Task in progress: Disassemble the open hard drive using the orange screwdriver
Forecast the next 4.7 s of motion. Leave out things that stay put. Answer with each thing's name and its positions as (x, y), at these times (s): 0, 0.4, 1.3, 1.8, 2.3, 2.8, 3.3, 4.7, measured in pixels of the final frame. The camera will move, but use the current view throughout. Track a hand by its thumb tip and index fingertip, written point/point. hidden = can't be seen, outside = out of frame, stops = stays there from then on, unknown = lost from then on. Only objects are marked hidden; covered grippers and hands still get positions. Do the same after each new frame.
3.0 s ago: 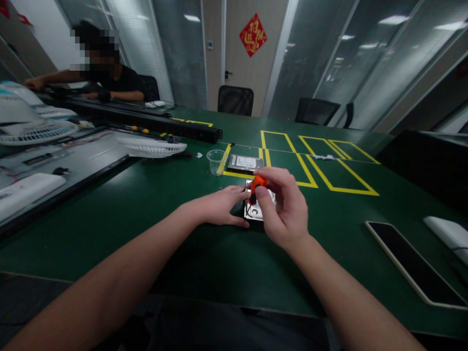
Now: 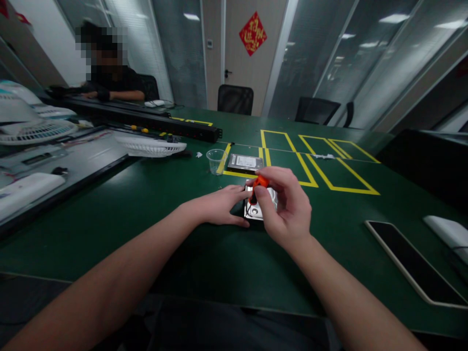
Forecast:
right hand: (258, 190)/(253, 174) (265, 188)/(250, 173) (268, 187)/(250, 171) (260, 191)/(257, 175) (266, 189)/(251, 173) (263, 189)/(253, 174) (256, 190)/(260, 179) (258, 190)/(254, 177)

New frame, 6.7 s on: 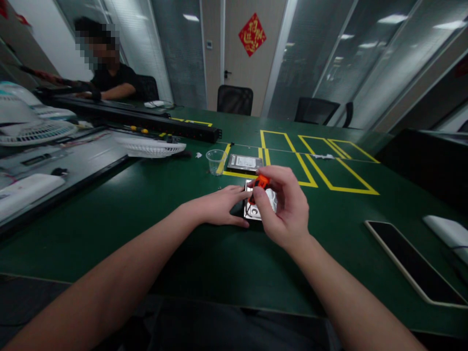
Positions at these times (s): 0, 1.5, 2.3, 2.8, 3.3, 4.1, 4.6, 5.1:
right hand: (257, 191)/(254, 173) (259, 191)/(247, 171) (257, 192)/(247, 171) (252, 192)/(247, 174) (256, 190)/(247, 170) (258, 191)/(242, 173) (258, 190)/(245, 172) (255, 191)/(249, 173)

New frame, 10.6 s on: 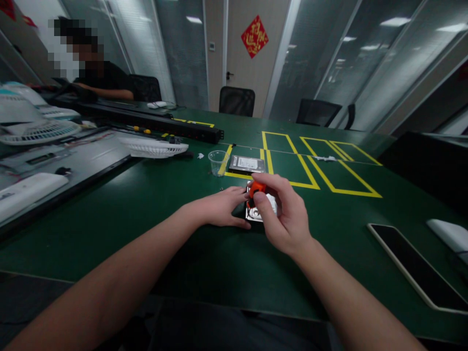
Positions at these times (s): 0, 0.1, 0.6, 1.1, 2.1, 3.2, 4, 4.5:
right hand: (256, 196)/(247, 179) (257, 194)/(249, 178) (254, 195)/(251, 175) (265, 191)/(253, 174) (251, 196)/(248, 176) (268, 190)/(254, 174) (267, 191)/(252, 173) (263, 192)/(256, 179)

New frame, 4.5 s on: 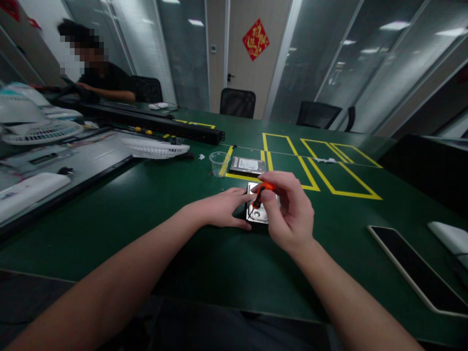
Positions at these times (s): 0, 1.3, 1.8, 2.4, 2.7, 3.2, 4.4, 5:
right hand: (264, 194)/(257, 180) (270, 192)/(256, 176) (260, 195)/(256, 176) (270, 192)/(255, 176) (270, 191)/(256, 176) (269, 191)/(259, 178) (264, 193)/(261, 180) (275, 191)/(258, 178)

